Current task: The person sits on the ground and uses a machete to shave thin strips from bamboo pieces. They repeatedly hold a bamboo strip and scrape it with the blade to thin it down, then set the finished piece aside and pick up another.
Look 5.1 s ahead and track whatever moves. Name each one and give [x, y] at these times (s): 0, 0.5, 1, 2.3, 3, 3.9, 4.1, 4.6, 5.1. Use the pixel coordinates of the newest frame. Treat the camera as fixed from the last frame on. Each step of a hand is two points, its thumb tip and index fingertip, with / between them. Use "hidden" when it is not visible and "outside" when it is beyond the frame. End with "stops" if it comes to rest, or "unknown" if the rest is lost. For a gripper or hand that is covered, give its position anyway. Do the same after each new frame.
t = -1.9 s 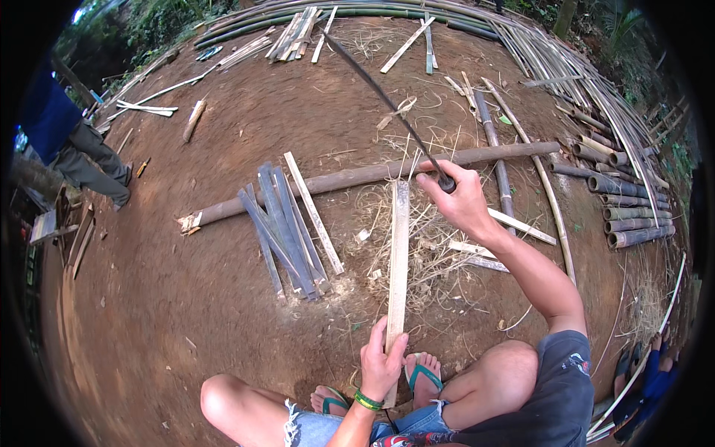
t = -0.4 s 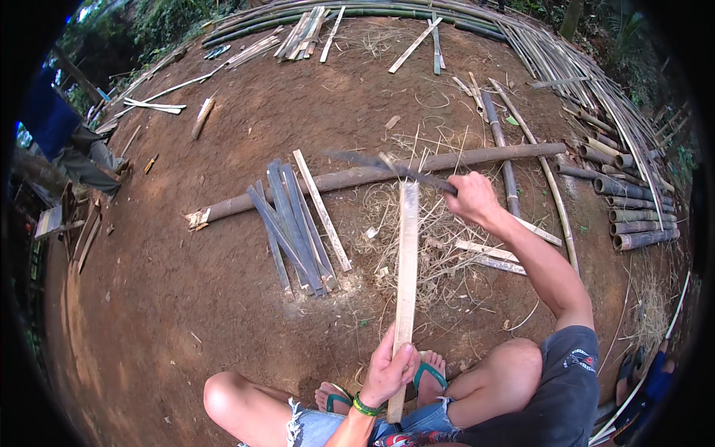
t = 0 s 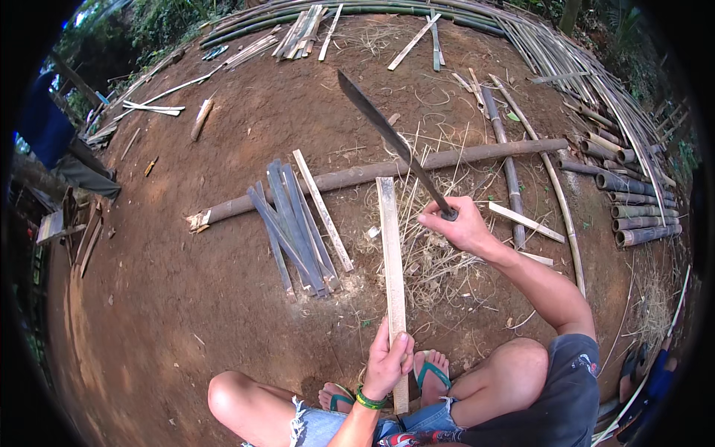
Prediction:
machete: [400, 148] [418, 113] [394, 189] [416, 113] [340, 276] [352, 288] [346, 314] [388, 204] [466, 158]
long bamboo slat with dark back: [394, 285] [412, 285] [325, 297] [395, 248] [364, 248] [360, 256] [355, 252] [382, 265] [406, 264]
left hand: [404, 335]/[402, 314] [414, 338]/[410, 314] [355, 310]/[342, 301] [383, 328]/[392, 307] [384, 328]/[366, 295] [380, 317]/[362, 288] [378, 318]/[361, 293] [389, 335]/[370, 302] [402, 356]/[392, 319]
right hand: [422, 218]/[428, 219] [424, 182]/[429, 192] [411, 258]/[413, 255] [409, 177]/[411, 190] [405, 272]/[411, 267] [421, 281]/[424, 280] [410, 299]/[414, 294] [440, 214]/[442, 214] [479, 180]/[482, 183]

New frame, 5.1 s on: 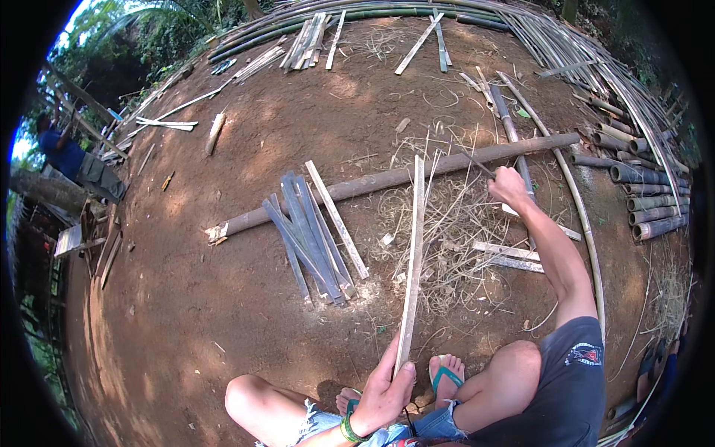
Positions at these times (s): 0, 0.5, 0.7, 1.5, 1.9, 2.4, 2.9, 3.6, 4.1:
machete: [475, 162] [357, 319] [362, 301] [355, 325] [391, 203] [374, 270] [380, 265] [359, 312] [434, 135]
long bamboo slat with dark back: [414, 274] [364, 271] [371, 268] [370, 273] [394, 287] [362, 274] [389, 279] [377, 279] [415, 277]
left hand: [411, 364]/[402, 328] [389, 327]/[370, 301] [393, 332]/[373, 306] [383, 326]/[387, 305] [397, 350]/[405, 327] [371, 322]/[379, 304] [386, 337]/[403, 322] [377, 323]/[394, 342] [397, 345]/[407, 364]
right hand: [489, 183]/[493, 186] [419, 311]/[424, 307] [422, 295]/[424, 294] [420, 306]/[424, 302] [448, 212]/[452, 218] [434, 275]/[436, 278] [438, 242]/[441, 245] [424, 299]/[429, 297] [468, 176]/[471, 185]

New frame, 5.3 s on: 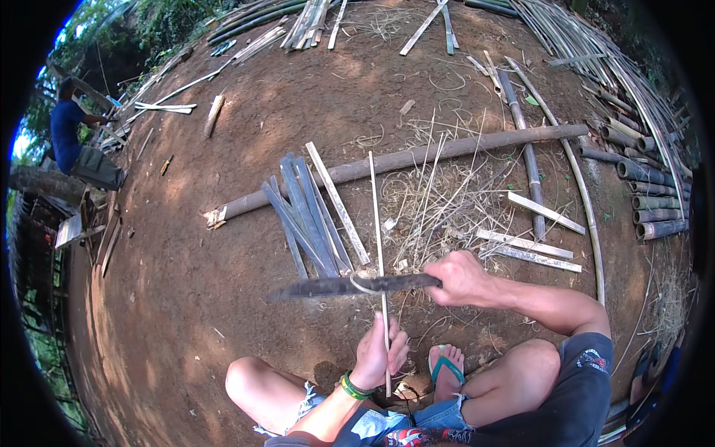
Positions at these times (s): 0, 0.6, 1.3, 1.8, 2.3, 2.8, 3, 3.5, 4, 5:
machete: [366, 285] [435, 131] [373, 255] [430, 139] [364, 310] [462, 115] [425, 156] [361, 317] [425, 145] [488, 110]
long bamboo slat with dark back: [381, 268] [422, 268] [393, 271] [382, 273] [387, 268] [405, 267] [384, 264] [375, 264] [418, 283] [362, 252]
left hand: [377, 315]/[393, 336] [398, 336]/[417, 344] [383, 323]/[410, 309] [374, 317]/[399, 300] [383, 319]/[394, 304] [391, 332]/[403, 308] [372, 313]/[388, 298] [371, 299]/[384, 287] [403, 334]/[422, 317] [375, 310]/[369, 303]
right hand: [433, 281]/[436, 280] [474, 170]/[477, 180] [444, 254]/[446, 256] [464, 194]/[465, 205] [430, 288]/[436, 289] [477, 171]/[482, 185] [450, 211]/[456, 226] [413, 320]/[434, 306] [455, 181]/[470, 201] [483, 153]/[482, 160]

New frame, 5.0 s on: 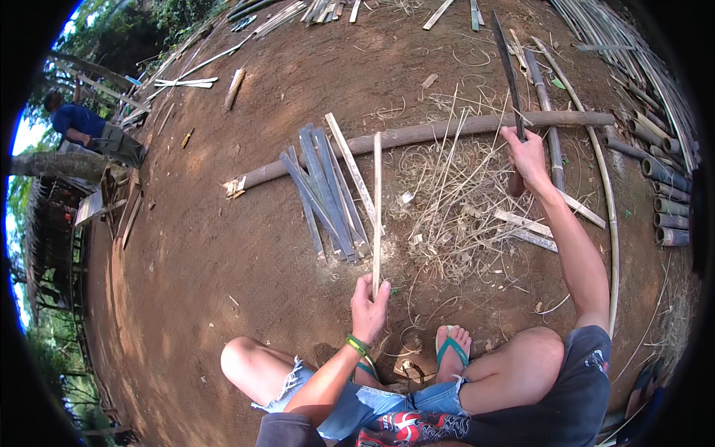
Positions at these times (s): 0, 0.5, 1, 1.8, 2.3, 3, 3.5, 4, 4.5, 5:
machete: [512, 87] [496, 140] [513, 158] [525, 157] [527, 162] [436, 117] [442, 184] [431, 178] [419, 182] [418, 202]
long bamboo slat with dark back: [378, 223] [341, 183] stops
pale bamboo slat: [572, 202] [572, 202] [572, 202] [572, 202] [574, 207] [507, 203] [441, 215] [444, 209] [469, 214] hidden
left hand: [386, 283]/[382, 276] [321, 202]/[302, 191] outside [485, 376]/[485, 327] [476, 417]/[477, 371] [461, 184]/[450, 181] [396, 198]/[381, 197] [388, 206]/[378, 197] [432, 228]/[437, 217] [434, 232]/[440, 224]
right hand: [505, 131]/[504, 138] [499, 181]/[502, 191] [518, 197]/[521, 200] [545, 195]/[545, 178] [542, 196]/[547, 184] [478, 183]/[477, 169] [474, 250]/[461, 259] [466, 251]/[446, 262] [492, 265]/[472, 274] [492, 271]/[488, 279]

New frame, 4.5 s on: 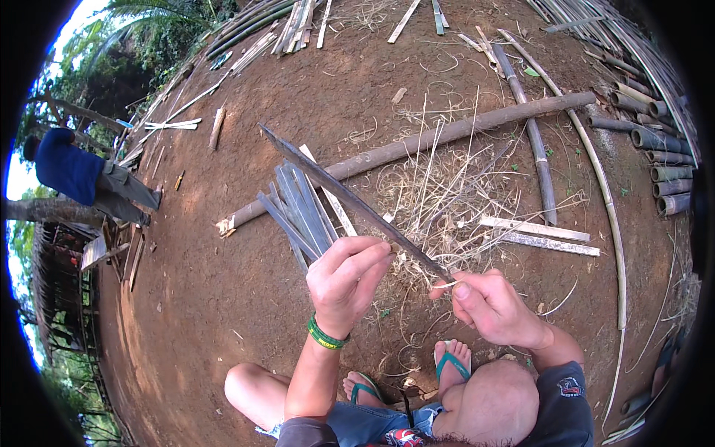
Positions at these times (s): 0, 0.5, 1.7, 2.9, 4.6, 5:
machete: [366, 212] [367, 232] [362, 241] [334, 276] [362, 265] [379, 248]
pale bamboo slat: [391, 248] hidden [378, 260] [396, 268] [393, 268] [377, 268]
left hand: [385, 256]/[382, 246] [389, 260]/[388, 253] [374, 269]/[369, 257] [378, 298]/[366, 280] [374, 303]/[362, 298] [337, 305]/[333, 303]
right hand: [452, 287]/[437, 296] [453, 293]/[455, 299] [437, 280]/[449, 296] [432, 323]/[446, 326] [428, 295]/[440, 304] [422, 273]/[432, 288]

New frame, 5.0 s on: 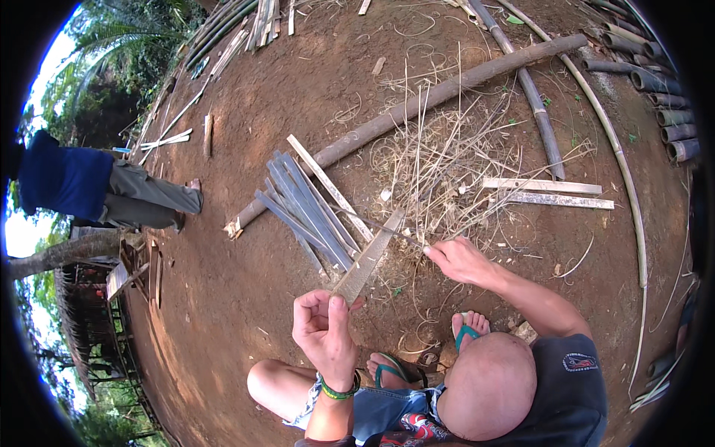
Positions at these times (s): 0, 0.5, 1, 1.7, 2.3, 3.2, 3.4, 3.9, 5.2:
machete: [382, 227] [422, 211] [348, 280] [359, 293] [401, 278] [375, 276] [378, 274] [397, 238] [419, 206]
pale bamboo slat: [371, 255] [371, 253] [387, 254] [386, 248] [390, 252] [378, 261] [382, 263] [379, 263] [369, 247]
left hand: [333, 298]/[330, 296] [333, 298]/[326, 288] [371, 289]/[356, 277] [377, 287]/[360, 279] [354, 235]/[333, 173] [367, 324]/[359, 322] [375, 328]/[368, 327] [371, 330]/[361, 330] [341, 296]/[334, 295]
right hand: [429, 247]/[443, 261] [455, 235]/[468, 255] [454, 312]/[469, 312] [451, 318]/[474, 303] [458, 296]/[475, 299] [440, 289]/[455, 296] [437, 291]/[449, 294] [443, 255]/[458, 262] [459, 240]/[466, 271]

